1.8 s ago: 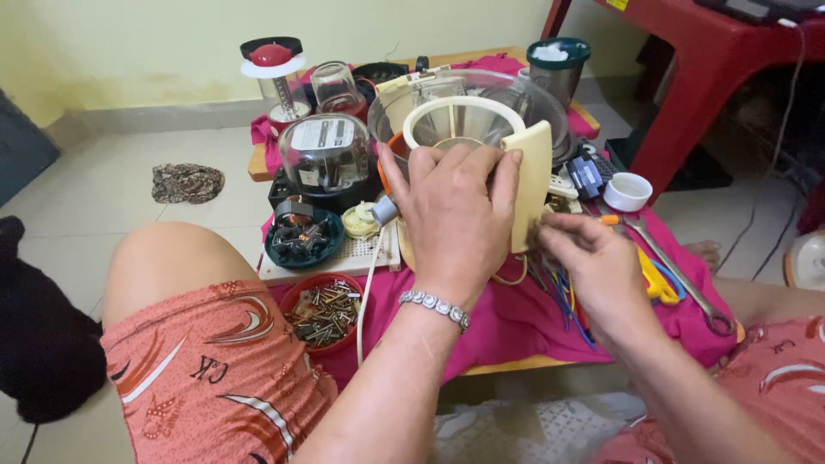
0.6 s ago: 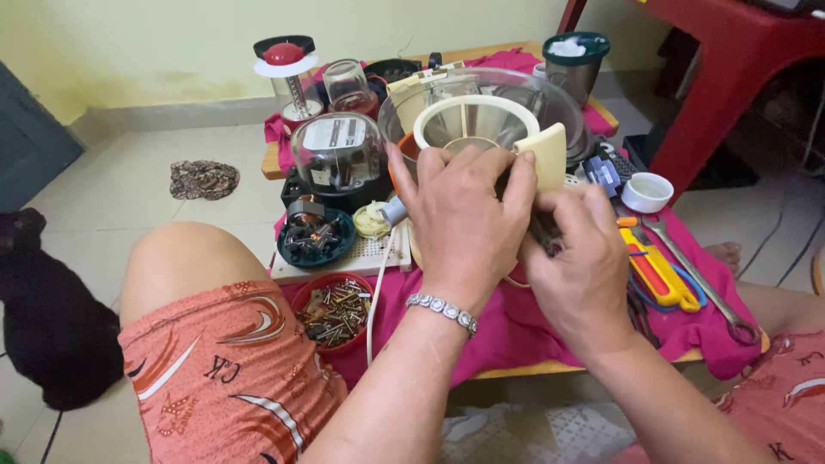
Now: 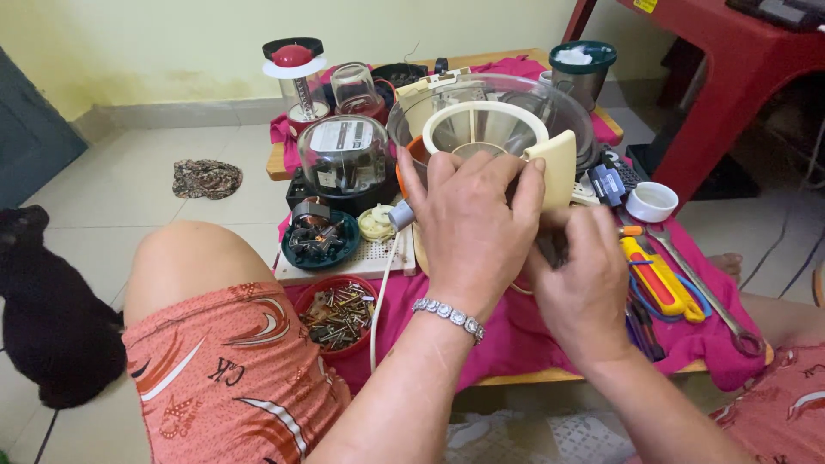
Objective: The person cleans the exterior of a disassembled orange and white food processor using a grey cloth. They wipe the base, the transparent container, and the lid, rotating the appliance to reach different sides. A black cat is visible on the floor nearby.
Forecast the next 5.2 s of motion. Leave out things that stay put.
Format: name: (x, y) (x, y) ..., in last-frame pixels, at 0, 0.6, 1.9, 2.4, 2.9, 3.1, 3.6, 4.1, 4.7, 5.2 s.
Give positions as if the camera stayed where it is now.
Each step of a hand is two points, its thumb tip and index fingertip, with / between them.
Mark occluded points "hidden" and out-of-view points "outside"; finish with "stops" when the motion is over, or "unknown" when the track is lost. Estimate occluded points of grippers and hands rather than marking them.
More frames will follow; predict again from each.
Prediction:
grey cloth: (552, 245) (545, 275) (555, 246) (554, 270) (551, 255) (557, 230) (552, 253) (553, 263) (650, 295) (616, 307)
cream locking latch: (554, 180) (552, 192) (554, 185) (552, 189) (553, 190) (555, 181) (554, 187) (558, 190) (625, 264) (561, 294)
left hand: (534, 168)/(522, 179) (533, 170)/(522, 179) (534, 169)/(523, 182) (533, 171)/(522, 180) (535, 175)/(522, 181) (534, 173)/(521, 180) (534, 173)/(521, 178) (540, 173)/(526, 179) (638, 293)/(629, 272) (559, 311)/(564, 305)
right hand: (526, 241)/(545, 225) (522, 275)/(539, 261) (525, 244)/(547, 231) (527, 266)/(547, 258) (527, 258)/(548, 238) (531, 226)/(552, 210) (522, 246)/(548, 236) (522, 259)/(543, 247) (661, 256)/(665, 233) (618, 283)/(605, 271)

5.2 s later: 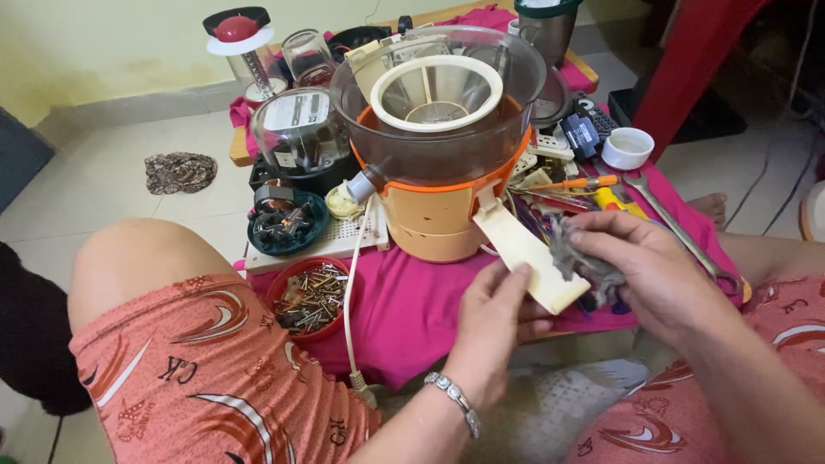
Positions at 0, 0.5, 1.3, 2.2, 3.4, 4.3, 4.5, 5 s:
grey cloth: (583, 262) (540, 255) (511, 202) (495, 219) (517, 219) (504, 209) (491, 222) (503, 215)
cream locking latch: (526, 254) (522, 256) (508, 256) (495, 263) (500, 255) stops
left hand: (522, 272)/(531, 265) (547, 305)/(539, 255) (504, 257)/(501, 238) (499, 252)/(500, 236) (491, 256)/(495, 241) stops
right hand: (582, 236)/(570, 226) (544, 264)/(531, 232) (504, 189)/(516, 189) (479, 218)/(485, 207) (503, 207)/(504, 197) (509, 198)/(521, 193) (487, 203)/(490, 201) (498, 192)/(508, 188)

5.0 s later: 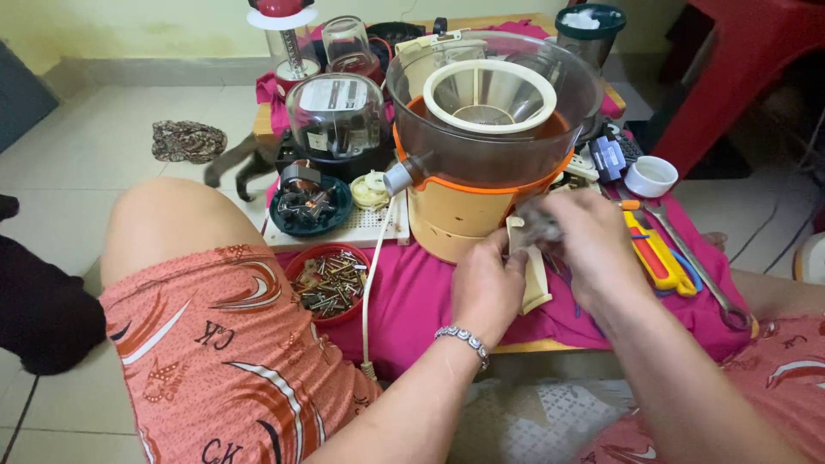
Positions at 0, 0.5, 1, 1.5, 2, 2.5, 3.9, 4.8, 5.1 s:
grey cloth: (536, 223) (571, 210) (549, 206) (542, 220) (545, 212) (545, 207) (543, 221) (541, 224) (529, 209)
cream locking latch: (531, 264) (531, 261) (522, 259) (516, 257) (526, 260) (528, 258) (524, 261) (521, 264) (518, 265)
left hand: (518, 258)/(519, 248) (522, 263)/(520, 260) (521, 266)/(517, 265) (518, 266)/(514, 264) (519, 266)/(515, 265) (520, 264)/(515, 263) (520, 265)/(515, 268) (520, 267)/(519, 261) (520, 276)/(518, 284)
right hand: (537, 199)/(543, 197) (566, 199)/(580, 178) (529, 198)/(538, 193) (521, 213)/(527, 205) (547, 203)/(553, 206) (550, 199)/(560, 201) (540, 220)/(543, 218) (517, 221)/(524, 214) (512, 208)/(529, 198)

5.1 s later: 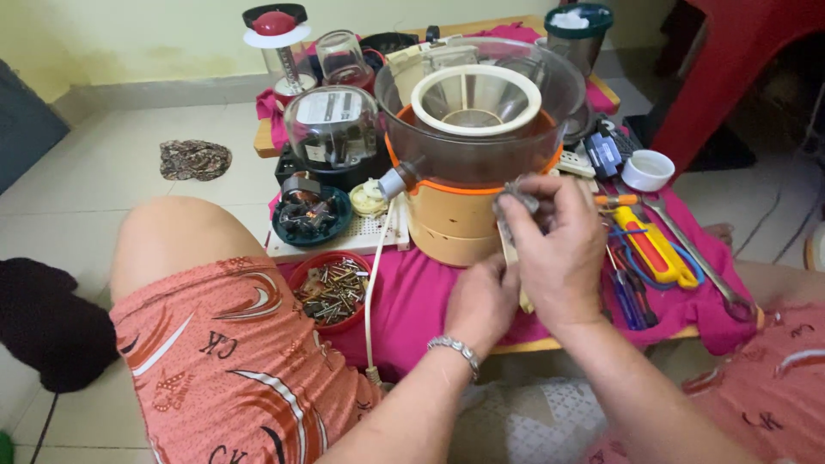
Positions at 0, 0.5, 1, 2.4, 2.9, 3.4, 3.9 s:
grey cloth: (518, 205) (510, 225) (489, 221) (483, 234) (593, 233) (550, 238) hidden
cream locking latch: (513, 260) (501, 251) hidden hidden (594, 177) (545, 160) (545, 156)
left hand: (515, 271)/(514, 279) (520, 279)/(517, 287) (520, 278)/(520, 284) (526, 293)/(522, 298) (577, 267)/(558, 211) (539, 239)/(547, 172) (534, 235)/(531, 187)
right hand: (501, 204)/(517, 193) (492, 217)/(503, 213) (480, 233)/(484, 230) (493, 236)/(489, 229) (621, 230)/(616, 215) (563, 236)/(554, 224) (506, 233)/(499, 220)

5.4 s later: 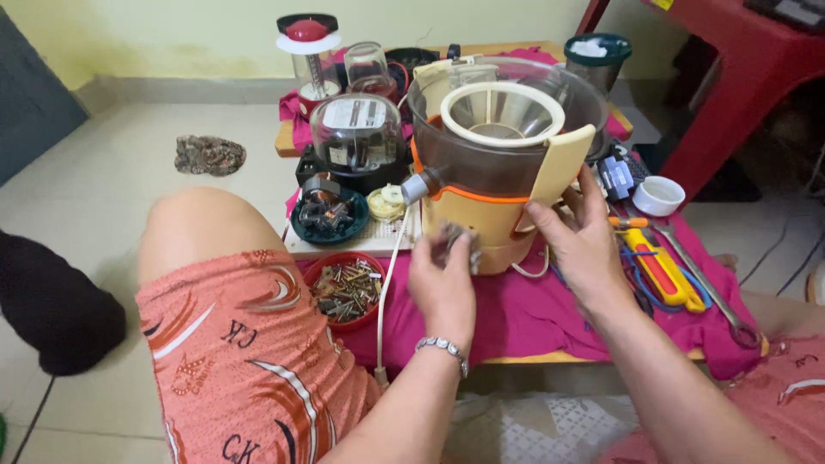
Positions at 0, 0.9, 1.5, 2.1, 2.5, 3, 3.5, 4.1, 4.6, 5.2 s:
grey cloth: (454, 245) (461, 246) (459, 235) (478, 225) (486, 232) (447, 243) (482, 239) (505, 207) (518, 212) (482, 263)
left hand: (473, 240)/(457, 236) (470, 236)/(458, 240) (471, 227)/(456, 233) (491, 216)/(478, 222) (499, 223)/(486, 228) (458, 237)/(448, 241) (497, 229)/(481, 234) (526, 212)/(506, 205) (527, 220)/(511, 212) (493, 261)/(479, 263)
right hand: (524, 200)/(581, 159) (523, 192)/(582, 155) (525, 189)/(582, 153) (521, 192)/(576, 153) (524, 191)/(582, 155) (519, 196)/(575, 159) (516, 201)/(572, 163) (529, 205)/(569, 165) (535, 207)/(560, 172) (535, 211)/(560, 179)

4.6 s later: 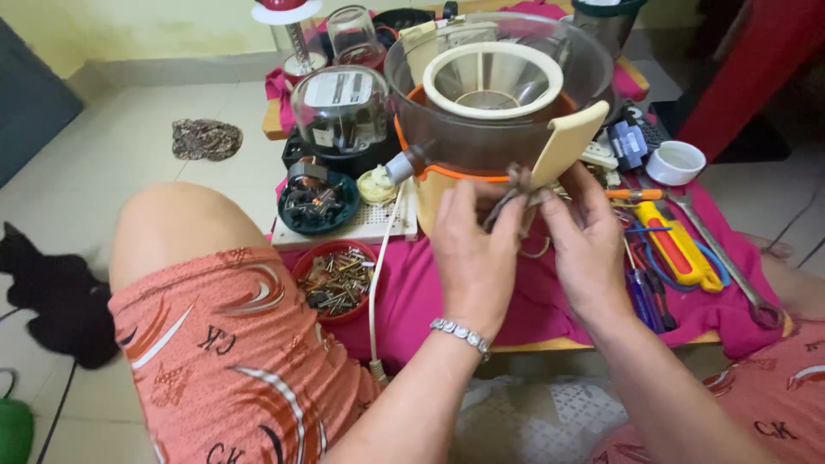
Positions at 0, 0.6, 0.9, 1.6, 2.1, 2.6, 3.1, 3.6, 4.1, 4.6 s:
grey cloth: (516, 197) (480, 251) (493, 234) (506, 254) (428, 226) (456, 228) (449, 226) (445, 218) (428, 194) (434, 206)
left hand: (525, 206)/(507, 198) (492, 249)/(476, 251) (493, 235)/(480, 236) (496, 258)/(492, 254) (431, 224)/(424, 217) (469, 230)/(459, 229) (457, 226)/(451, 223) (458, 220)/(452, 218) (438, 187)/(431, 185) (449, 195)/(442, 194)
right hand: (534, 191)/(563, 150) (535, 195)/(563, 157) (536, 193)/(564, 156) (521, 237)/(520, 242) (527, 225)/(545, 213) (506, 217)/(552, 170) (502, 230)/(558, 176) (498, 228)/(561, 172) (497, 235)/(558, 181) (500, 236)/(557, 183)

